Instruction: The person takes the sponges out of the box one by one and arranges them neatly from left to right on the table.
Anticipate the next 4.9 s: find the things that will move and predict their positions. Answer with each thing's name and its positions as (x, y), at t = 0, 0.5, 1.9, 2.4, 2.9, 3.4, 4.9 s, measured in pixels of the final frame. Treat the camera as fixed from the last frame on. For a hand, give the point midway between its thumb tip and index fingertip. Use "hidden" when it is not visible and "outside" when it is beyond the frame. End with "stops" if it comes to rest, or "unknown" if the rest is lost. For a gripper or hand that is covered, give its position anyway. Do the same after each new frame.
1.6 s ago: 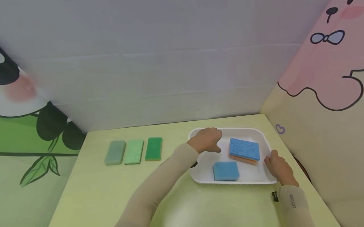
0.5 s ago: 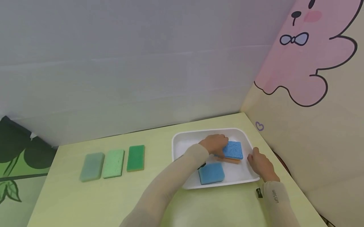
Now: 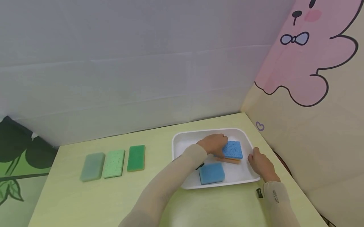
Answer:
speckled blue sponge: (229, 149) (225, 143) (167, 144) (163, 144) (156, 145) (156, 148) (157, 156)
left hand: (219, 150) (214, 146) (158, 146) (154, 151) (151, 152) (155, 154) (158, 161)

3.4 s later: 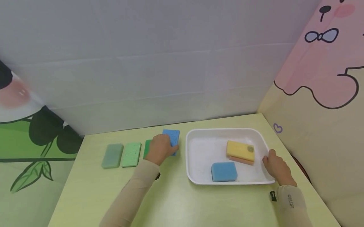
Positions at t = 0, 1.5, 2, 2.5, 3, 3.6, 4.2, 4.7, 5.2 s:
speckled blue sponge: (170, 141) (170, 150) stops
left hand: (168, 147) (170, 155) (167, 152) (168, 149) (181, 147) (202, 156) (218, 168) (222, 173) (222, 172)

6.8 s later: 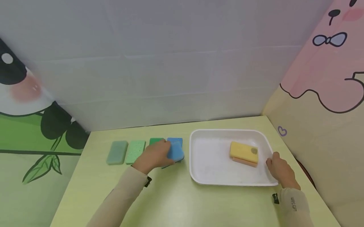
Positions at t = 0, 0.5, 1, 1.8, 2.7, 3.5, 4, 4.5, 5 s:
smooth light blue sponge: (173, 155) (140, 162) (122, 167) (108, 176) stops
left hand: (167, 155) (135, 164) (117, 171) (105, 177) (106, 172) (150, 153) (180, 147) (203, 147) (223, 149)

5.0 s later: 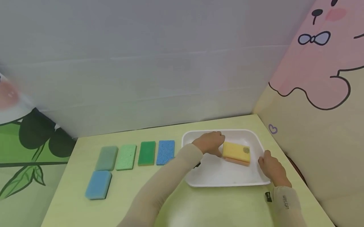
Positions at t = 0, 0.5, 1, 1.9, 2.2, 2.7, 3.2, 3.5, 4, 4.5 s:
yellow sponge with dark spot: (237, 152) (237, 153) (238, 153) (230, 147) (219, 144) (194, 140) (173, 138) (158, 144) (135, 153) (122, 170)
left hand: (216, 150) (226, 151) (228, 152) (217, 147) (206, 145) (183, 143) (164, 146) (153, 152) (131, 161) (119, 176)

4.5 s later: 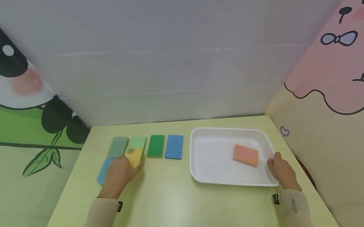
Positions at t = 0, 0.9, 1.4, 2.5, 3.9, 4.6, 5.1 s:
yellow sponge with dark spot: (133, 161) (129, 172) (130, 173) (133, 184) stops
left hand: (129, 167) (125, 176) (126, 179) (138, 169) (210, 145) (232, 152) (238, 156)

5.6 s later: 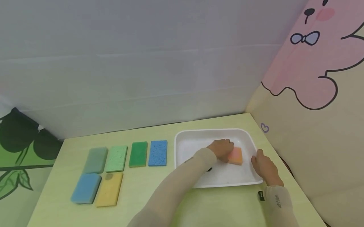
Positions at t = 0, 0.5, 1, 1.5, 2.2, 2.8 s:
pink and orange sponge: (231, 155) (226, 149) (190, 139) (157, 139) (127, 149) (127, 170)
left hand: (222, 153) (214, 150) (178, 141) (148, 145) (124, 156) (123, 176)

